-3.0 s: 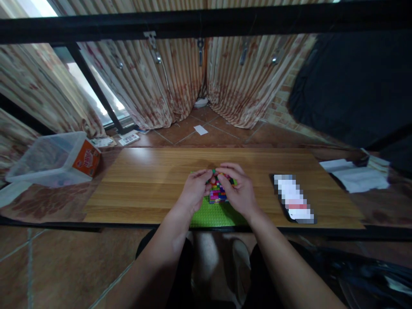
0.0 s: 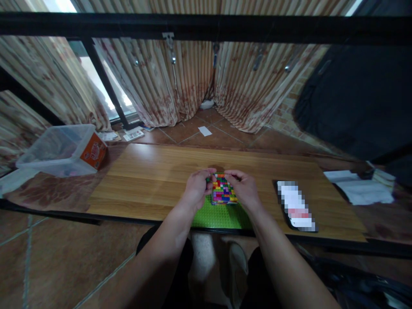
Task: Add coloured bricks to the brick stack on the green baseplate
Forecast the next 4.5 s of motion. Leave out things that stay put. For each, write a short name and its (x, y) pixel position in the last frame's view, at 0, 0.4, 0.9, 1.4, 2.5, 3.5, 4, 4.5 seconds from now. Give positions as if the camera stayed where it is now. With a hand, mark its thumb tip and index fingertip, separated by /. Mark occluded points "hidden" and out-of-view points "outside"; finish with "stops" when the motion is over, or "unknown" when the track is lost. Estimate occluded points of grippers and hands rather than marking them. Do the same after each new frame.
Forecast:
handful of small bricks: (209, 180) hidden hidden hidden hidden (200, 175) (195, 176) (199, 174)
left hand: (212, 175)/(216, 171) (220, 168)/(219, 176) (222, 166)/(219, 183) (227, 169)/(222, 185) (225, 177)/(220, 184) (204, 166)/(207, 168) (197, 173)/(193, 167) (201, 167)/(204, 167)

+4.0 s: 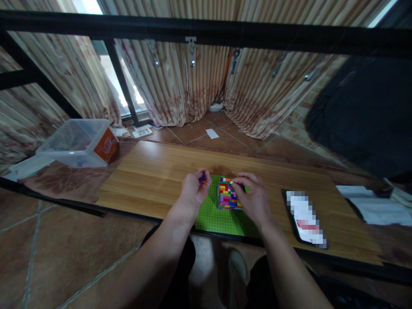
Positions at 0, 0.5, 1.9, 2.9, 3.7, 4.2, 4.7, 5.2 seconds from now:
small blue brick: hidden hidden hidden (220, 171) (233, 179) stops
handful of small bricks: (203, 178) (208, 176) (213, 180) hidden hidden hidden hidden hidden
left hand: (205, 175)/(201, 168) (210, 169)/(213, 169) (223, 168)/(217, 174) (223, 172)/(222, 172) (238, 177)/(229, 188) (234, 171)/(228, 187) (238, 178)/(229, 187) (239, 178)/(231, 185)
right hand: (234, 183)/(231, 183) (237, 180)/(234, 178) (231, 180)/(229, 178) (239, 175)/(235, 174) (237, 182)/(230, 174) (235, 183)/(232, 179) stops

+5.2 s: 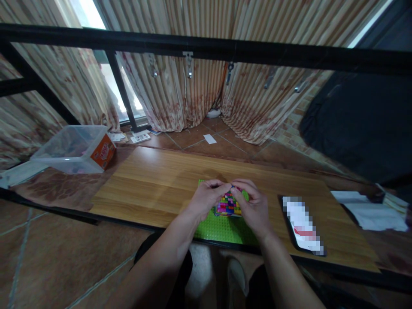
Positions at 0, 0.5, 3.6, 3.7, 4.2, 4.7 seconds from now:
small blue brick: (230, 188) (230, 187) (210, 172) (213, 174) (227, 180) (240, 177)
left hand: (236, 185)/(228, 192) (233, 180)/(225, 195) (208, 168)/(212, 175) (211, 168)/(215, 176) (230, 174)/(223, 187) (223, 171)/(225, 183)

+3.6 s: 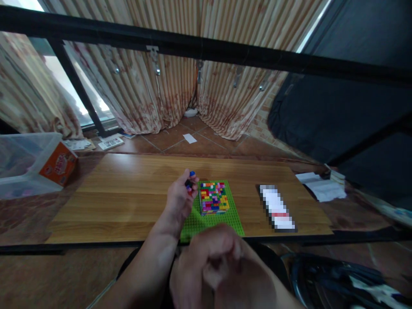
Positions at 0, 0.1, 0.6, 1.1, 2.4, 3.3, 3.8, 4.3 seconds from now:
small blue brick: (192, 173) (196, 175) (209, 179) (221, 175) (208, 187) hidden hidden hidden
left hand: (190, 170)/(195, 176) (193, 170)/(197, 177) (212, 174)/(207, 187) (205, 171)/(209, 182) (207, 185)/(210, 186) (201, 178)/(204, 185) (194, 179)/(197, 175) (194, 173)/(200, 170)

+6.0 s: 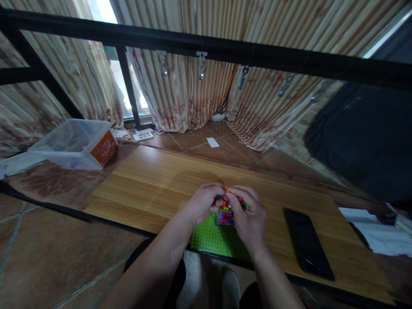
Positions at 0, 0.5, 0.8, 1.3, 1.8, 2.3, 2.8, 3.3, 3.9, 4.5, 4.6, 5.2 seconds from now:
small orange brick: (226, 191) (230, 191) (230, 190) (236, 188) (229, 194) (225, 196) (227, 197) (225, 195) (224, 196) hidden hidden hidden
left hand: (228, 195)/(227, 195) (235, 189)/(229, 194) (235, 189)/(228, 195) (216, 183)/(217, 183) (217, 189)/(220, 185) (219, 186)/(222, 188) (223, 195)/(219, 203) (223, 195)/(220, 204) (223, 195)/(220, 204) (222, 187)/(222, 197) (221, 185)/(222, 194) (231, 191)/(226, 197)
right hand: (229, 195)/(226, 193) (231, 194)/(228, 191) (231, 195)/(228, 191) (237, 192)/(234, 191) (231, 196)/(228, 195) (228, 197)/(225, 196) (231, 196)/(228, 195) (229, 193)/(227, 192) (228, 194)/(224, 194) (231, 191)/(226, 193) (233, 191)/(228, 192) (230, 194)/(225, 190)

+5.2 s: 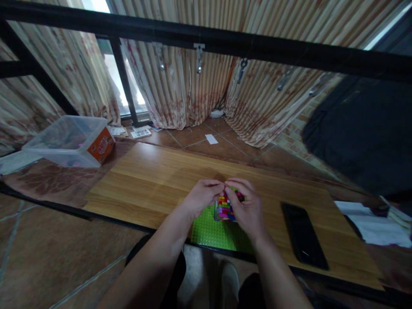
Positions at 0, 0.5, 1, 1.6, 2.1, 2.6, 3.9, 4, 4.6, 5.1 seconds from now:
left hand: (229, 186)/(225, 192) (234, 183)/(221, 194) (230, 181)/(220, 196) (229, 186)/(223, 195) (224, 186)/(221, 196) (215, 190)/(219, 197) (218, 190)/(220, 197) (218, 190)/(220, 197) (218, 190)/(220, 197) (220, 183)/(216, 196)

